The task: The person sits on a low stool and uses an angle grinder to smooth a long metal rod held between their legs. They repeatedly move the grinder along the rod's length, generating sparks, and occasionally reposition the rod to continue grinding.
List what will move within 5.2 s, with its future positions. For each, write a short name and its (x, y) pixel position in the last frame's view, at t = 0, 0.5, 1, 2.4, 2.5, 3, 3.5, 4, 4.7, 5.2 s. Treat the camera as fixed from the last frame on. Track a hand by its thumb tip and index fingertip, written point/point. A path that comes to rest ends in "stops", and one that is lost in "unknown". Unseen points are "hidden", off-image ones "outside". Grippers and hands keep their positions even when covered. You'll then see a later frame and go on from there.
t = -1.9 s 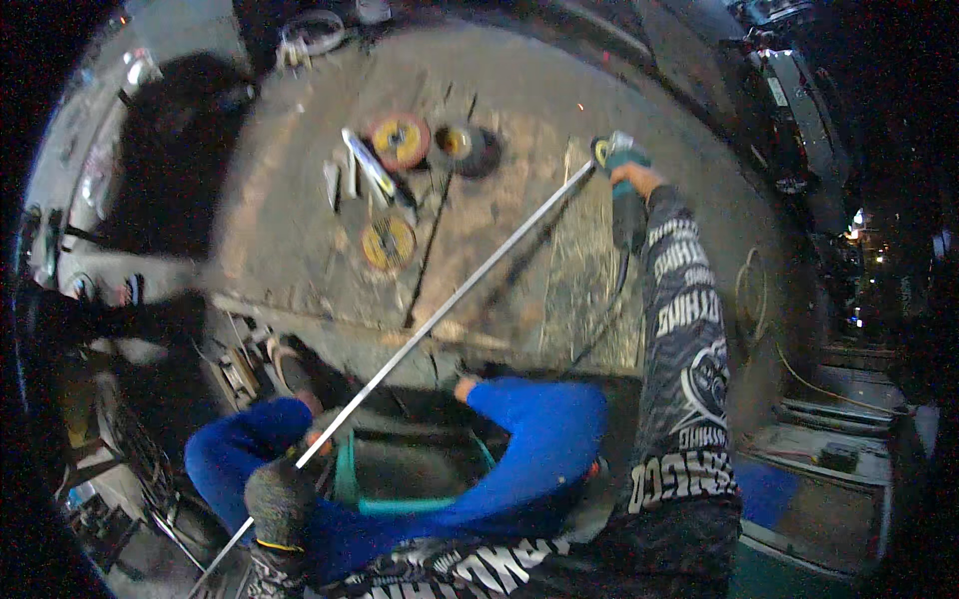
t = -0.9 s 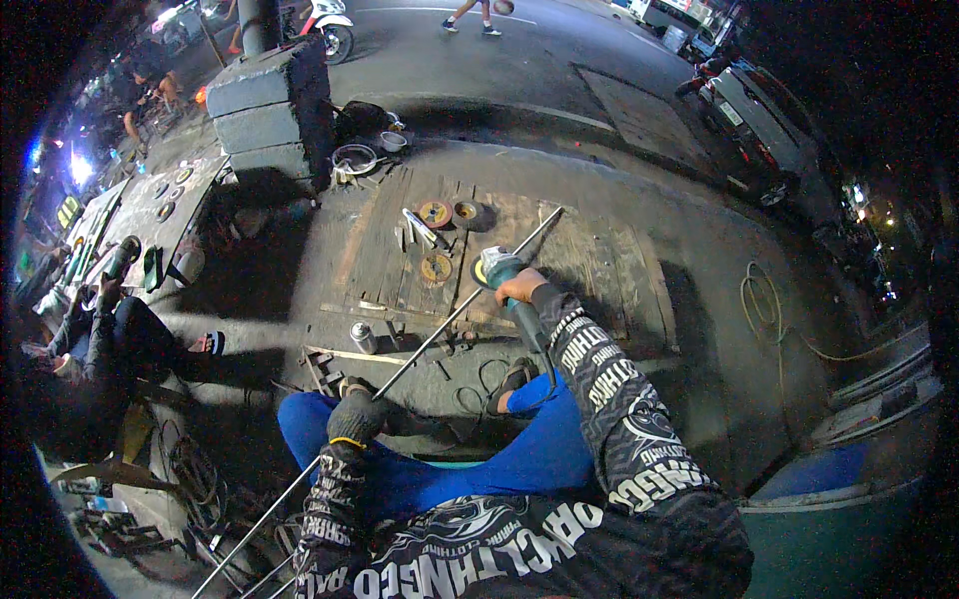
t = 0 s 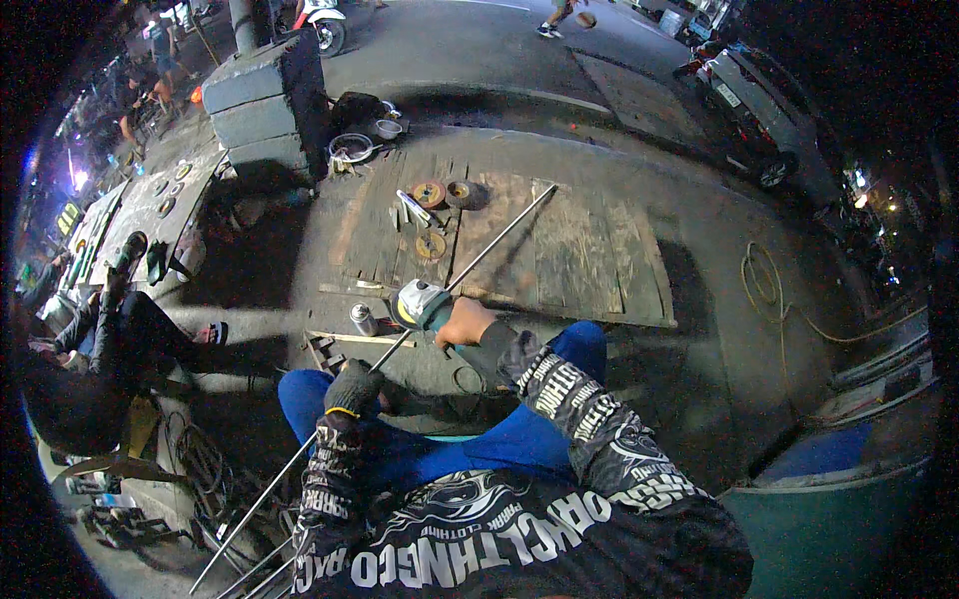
teal angle grinder: (450, 323) (472, 303) (531, 257) (582, 214) (576, 218) (512, 272) (447, 320) (474, 292) (558, 231) (589, 201)
long metal rod: (390, 352) (398, 349) (418, 340) (414, 371) (414, 367) (399, 362) (387, 354) (395, 347) (409, 362) (431, 365)
left hand: (375, 387)/(373, 380) (375, 401)/(377, 393) (383, 404)/(373, 406) (368, 430)/(357, 437) (371, 419)/(360, 429) (385, 394)/(370, 398) (376, 397)/(369, 384) (376, 394)/(364, 392) (373, 413)/(357, 422) (379, 438)/(360, 442)
right hand: (440, 345)/(461, 329) (461, 324)/(484, 311) (517, 271)/(529, 265) (576, 218)/(571, 221) (566, 223)/(564, 226) (500, 290)/(513, 280) (443, 344)/(460, 327) (466, 315)/(485, 298) (547, 240)/(545, 239) (579, 210)/(578, 213)

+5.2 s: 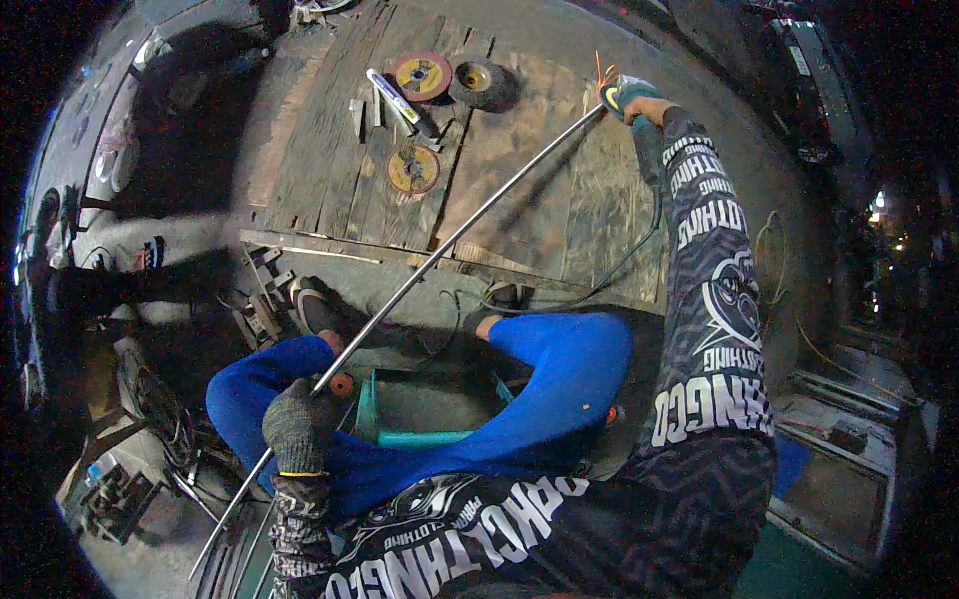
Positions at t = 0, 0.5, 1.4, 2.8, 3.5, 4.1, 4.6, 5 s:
teal angle grinder: (640, 120) (608, 131) (453, 235) (602, 146) (632, 122) (599, 138) (530, 166) (467, 210)
long metal rod: (399, 295) (383, 302) (362, 269) (377, 294) (392, 302) (378, 289) (373, 274) (357, 275)
left hand: (331, 393)/(311, 393) (331, 367)/(323, 372) (339, 322)/(326, 304) (326, 361)/(313, 369) (315, 391)/(305, 395) (325, 360)/(315, 365) (334, 324)/(318, 323) (336, 317)/(325, 307)
right hand: (625, 126)/(621, 128) (589, 136)/(589, 136) (437, 264)/(470, 240) (590, 159)/(587, 159) (619, 111)/(617, 116) (586, 142)/(580, 143) (511, 190)/(522, 175) (452, 241)/(475, 209)

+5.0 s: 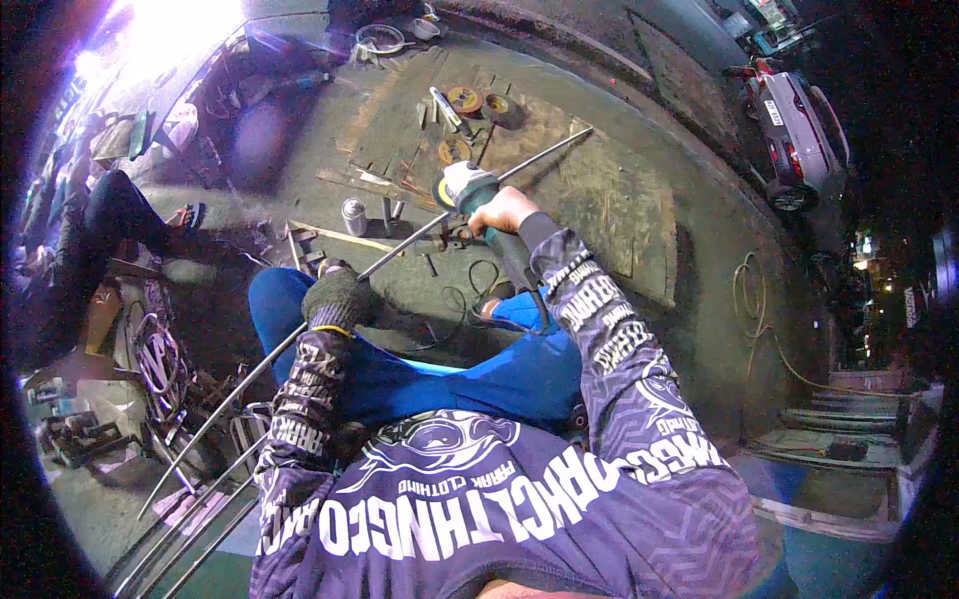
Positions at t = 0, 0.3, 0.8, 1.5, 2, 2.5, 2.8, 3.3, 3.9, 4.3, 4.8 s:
teal angle grinder: (485, 210) (469, 222) (486, 216) (565, 182) (601, 162) (620, 151) (610, 154) (582, 175) (520, 192) (478, 210) (452, 225)
long metal rod: (384, 259) (385, 254) (385, 256) (395, 262) (410, 262) (429, 260) (415, 263) (396, 265) (385, 255) (380, 251) (378, 251)
left hand: (359, 294)/(349, 284) (359, 294)/(351, 278) (358, 297)/(350, 285) (353, 305)/(335, 312) (332, 328)/(316, 335) (322, 350)/(311, 350) (322, 341)/(304, 347) (346, 310)/(330, 316) (362, 282)/(354, 274) (363, 285)/(352, 281) (366, 274)/(355, 280)
right hand: (472, 232)/(491, 213) (455, 247)/(479, 234) (475, 240)/(499, 226) (552, 195)/(564, 190) (594, 173)/(588, 172) (611, 150)/(603, 151) (596, 152)/(599, 155) (564, 177)/(561, 179) (499, 207)/(511, 197) (463, 233)/(485, 213) (440, 248)/(462, 230)

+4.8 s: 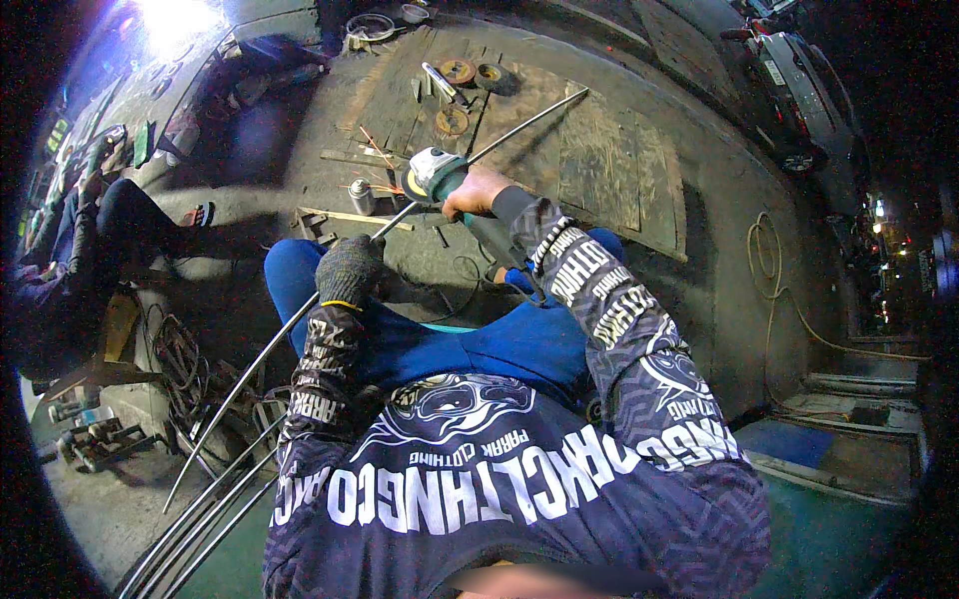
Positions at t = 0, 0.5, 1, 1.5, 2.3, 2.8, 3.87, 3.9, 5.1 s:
teal angle grinder: (457, 195) (453, 200) (485, 195) (539, 163) (609, 133) (620, 116) (541, 149) (535, 147) (474, 197)
long metal rod: (388, 226) (390, 225) (400, 226) (410, 224) (434, 231) (430, 243) (394, 239) (393, 236) (398, 230)
left hand: (378, 249)/(368, 256) (378, 257)/(370, 254) (383, 252)/(367, 260) (376, 265)/(357, 277) (350, 305)/(332, 320) (337, 321)/(320, 332) (382, 260)/(363, 276) (383, 256)/(364, 271) (380, 261)/(368, 263)
right hand: (448, 217)/(468, 199) (441, 224)/(462, 208) (472, 217)/(493, 201) (526, 180)/(548, 176) (596, 142)/(595, 140) (606, 110)/(606, 115) (527, 163)/(536, 159) (522, 162)/(533, 159) (464, 224)/(486, 208)

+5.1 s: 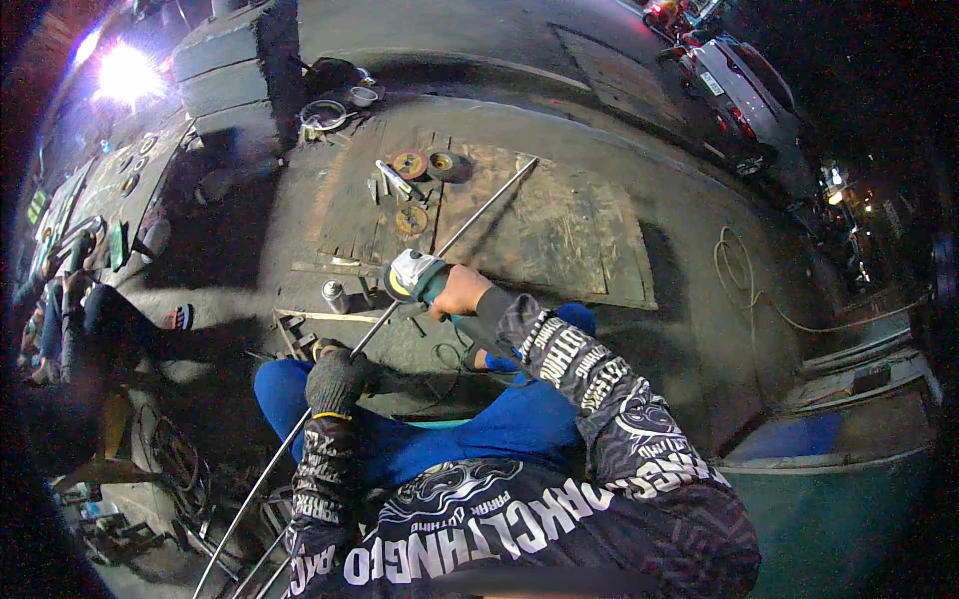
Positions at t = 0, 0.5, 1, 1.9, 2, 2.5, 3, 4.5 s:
teal angle grinder: (441, 291) (495, 253) (545, 215) (571, 182) (571, 181) (571, 180) (555, 191) (496, 264)
long metal rod: (373, 331) (393, 323) (407, 320) (421, 316) (421, 317) (421, 324) (388, 346) (390, 336)
left hand: (360, 363)/(349, 366) (365, 378)/(352, 387) (359, 397)/(346, 413) (346, 428)/(335, 438) (346, 429)/(335, 439) (345, 435)/(338, 440) (355, 410)/(342, 420) (378, 365)/(371, 371)
right hand: (435, 319)/(453, 298) (486, 273)/(507, 265) (532, 228)/(536, 224) (556, 183)/(558, 185) (557, 183)/(557, 184) (555, 175)/(556, 176) (540, 192)/(543, 193) (482, 280)/(497, 265)

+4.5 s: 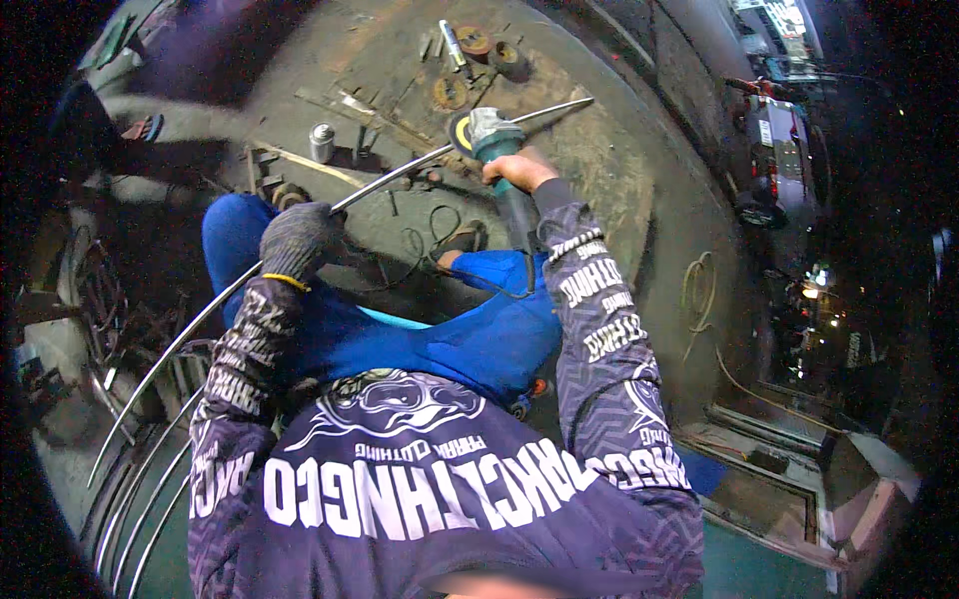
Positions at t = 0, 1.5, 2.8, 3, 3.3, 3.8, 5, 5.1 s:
teal angle grinder: (506, 168) (478, 185) (472, 167) (473, 140) (436, 105) (406, 130) (452, 205) (461, 215)
long metal rod: (364, 192) (470, 127) stops
left hand: (339, 218)/(327, 223) (155, 131)/(192, 106) (395, 114)/(409, 91) (421, 201)/(428, 174) (416, 199)/(417, 177) (391, 242)/(390, 219) (431, 274)/(433, 243) (440, 285)/(439, 255)
right hand: (485, 176)/(505, 170) (475, 194)/(467, 187) (464, 174)/(457, 166) (437, 155)/(431, 152) (454, 179)/(460, 169) (471, 454)/(465, 453) (531, 460)/(530, 461) (556, 397)/(552, 395)

